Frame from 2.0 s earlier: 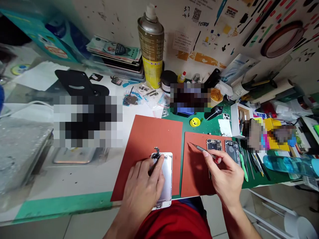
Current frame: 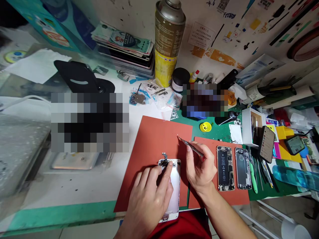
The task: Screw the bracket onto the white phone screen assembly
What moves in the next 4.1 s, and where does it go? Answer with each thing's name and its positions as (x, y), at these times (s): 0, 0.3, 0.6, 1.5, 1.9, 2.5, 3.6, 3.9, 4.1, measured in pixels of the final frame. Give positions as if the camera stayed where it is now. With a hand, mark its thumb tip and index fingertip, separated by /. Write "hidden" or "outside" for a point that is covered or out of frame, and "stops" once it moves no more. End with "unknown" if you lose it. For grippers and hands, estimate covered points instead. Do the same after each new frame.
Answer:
silver precision screwdriver with red cap: (193, 147) (193, 147) (205, 165) (196, 173) stops
right hand: (189, 150)/(196, 143) (189, 150)/(196, 143) (203, 164)/(212, 157) (195, 168)/(202, 164) (195, 168)/(202, 164) (195, 171)/(202, 164) (193, 177)/(200, 166) (194, 175)/(202, 166) (196, 173)/(203, 164)

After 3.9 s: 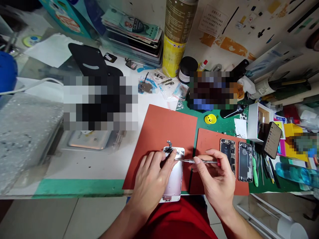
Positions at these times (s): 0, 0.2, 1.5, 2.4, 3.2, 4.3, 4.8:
silver precision screwdriver with red cap: (199, 161) (200, 161) (198, 158) (198, 158) (193, 157) (187, 155) (193, 153)
left hand: (171, 162)/(177, 150) (171, 162)/(177, 150) (165, 163)/(177, 150) (164, 163)/(176, 150) (165, 162)/(175, 153) (165, 163)/(174, 157) (166, 163)/(175, 154)
right hand: (197, 162)/(205, 154) (199, 160)/(206, 152) (197, 156)/(203, 150) (194, 159)/(199, 150) (191, 161)/(185, 151) (185, 158)/(181, 152) (192, 153)/(189, 148)

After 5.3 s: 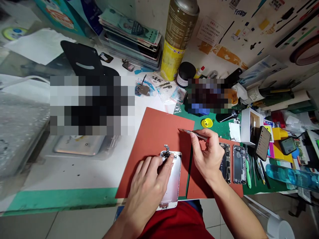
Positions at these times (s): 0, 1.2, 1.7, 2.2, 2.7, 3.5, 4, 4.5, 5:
silver precision screwdriver with red cap: (195, 134) (196, 160) (196, 162) (196, 162) (200, 159) (195, 156) (186, 157) (182, 156) (184, 158)
left hand: (162, 167)/(174, 155) (166, 167)/(174, 155) (164, 167)/(174, 155) (162, 168)/(174, 155) (169, 168)/(175, 155) (168, 168)/(174, 155) (165, 167)/(172, 160) (163, 169)/(172, 161) (162, 169)/(172, 160)
right hand: (195, 135)/(198, 133) (195, 156)/(201, 155) (195, 160)/(201, 159) (194, 163)/(198, 158) (198, 161)/(203, 155) (194, 159)/(196, 154) (187, 162)/(181, 160) (184, 160)/(178, 158) (183, 161)/(177, 158)

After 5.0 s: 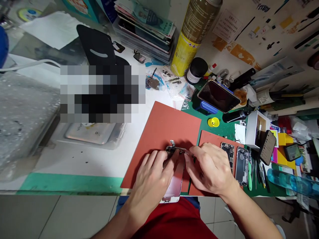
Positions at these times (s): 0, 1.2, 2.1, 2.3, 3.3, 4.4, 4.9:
silver precision screwdriver with red cap: (192, 154) (202, 132) (202, 159) (202, 159) (203, 158) (191, 158) (183, 151)
left hand: (167, 163)/(177, 156) (170, 163)/(179, 151) (169, 162)/(180, 151) (168, 162)/(180, 150) (171, 163)/(180, 150) (164, 164)/(176, 156) (164, 166)/(174, 161)
right hand: (191, 158)/(185, 154) (202, 134)/(206, 132) (202, 158)/(206, 157) (202, 158)/(206, 157) (203, 158)/(206, 154) (192, 164)/(186, 157) (186, 158)/(179, 156)

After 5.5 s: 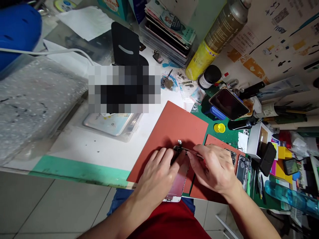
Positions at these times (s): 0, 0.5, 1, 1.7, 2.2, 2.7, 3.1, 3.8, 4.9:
silver precision screwdriver with red cap: (195, 153) (196, 154) (197, 154) (198, 154) (207, 156) (206, 155) (201, 156) (202, 156) (206, 158)
left hand: (171, 163)/(181, 156) (171, 164)/(181, 156) (171, 163)/(182, 155) (171, 163)/(184, 154) (178, 163)/(185, 153) (178, 162)/(184, 154) (175, 163)/(184, 159) (174, 162)/(180, 162) (179, 162)/(185, 153)
right hand: (194, 155)/(190, 152) (195, 155)/(191, 152) (194, 152)/(192, 153) (195, 152)/(194, 151) (208, 154)/(209, 155) (205, 154)/(207, 153) (203, 162)/(197, 157) (200, 156)/(199, 155) (205, 158)/(206, 159)

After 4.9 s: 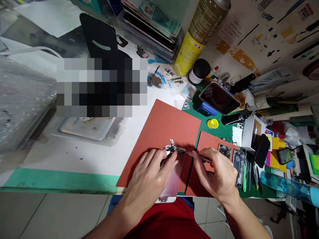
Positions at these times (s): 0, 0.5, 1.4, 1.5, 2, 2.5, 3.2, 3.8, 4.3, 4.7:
silver precision screwdriver with red cap: (197, 156) (196, 157) (212, 150) (217, 139) (211, 135) (207, 153) (200, 163) (202, 166) (204, 165) (204, 160)
left hand: (172, 162)/(178, 152) (170, 162)/(176, 154) (171, 163)/(177, 152) (170, 163)/(178, 153) (169, 162)/(169, 164) (167, 162)/(171, 157) (168, 163)/(172, 164) (168, 164)/(173, 165) (173, 167)/(174, 164) (172, 167)/(173, 172)
right hand: (197, 156)/(197, 157) (193, 157)/(192, 159) (207, 147)/(210, 147) (213, 140)/(218, 139) (211, 134)/(215, 135) (207, 152)/(211, 149) (202, 165)/(206, 158) (202, 168)/(207, 163) (204, 166)/(209, 162) (205, 163)/(207, 159)

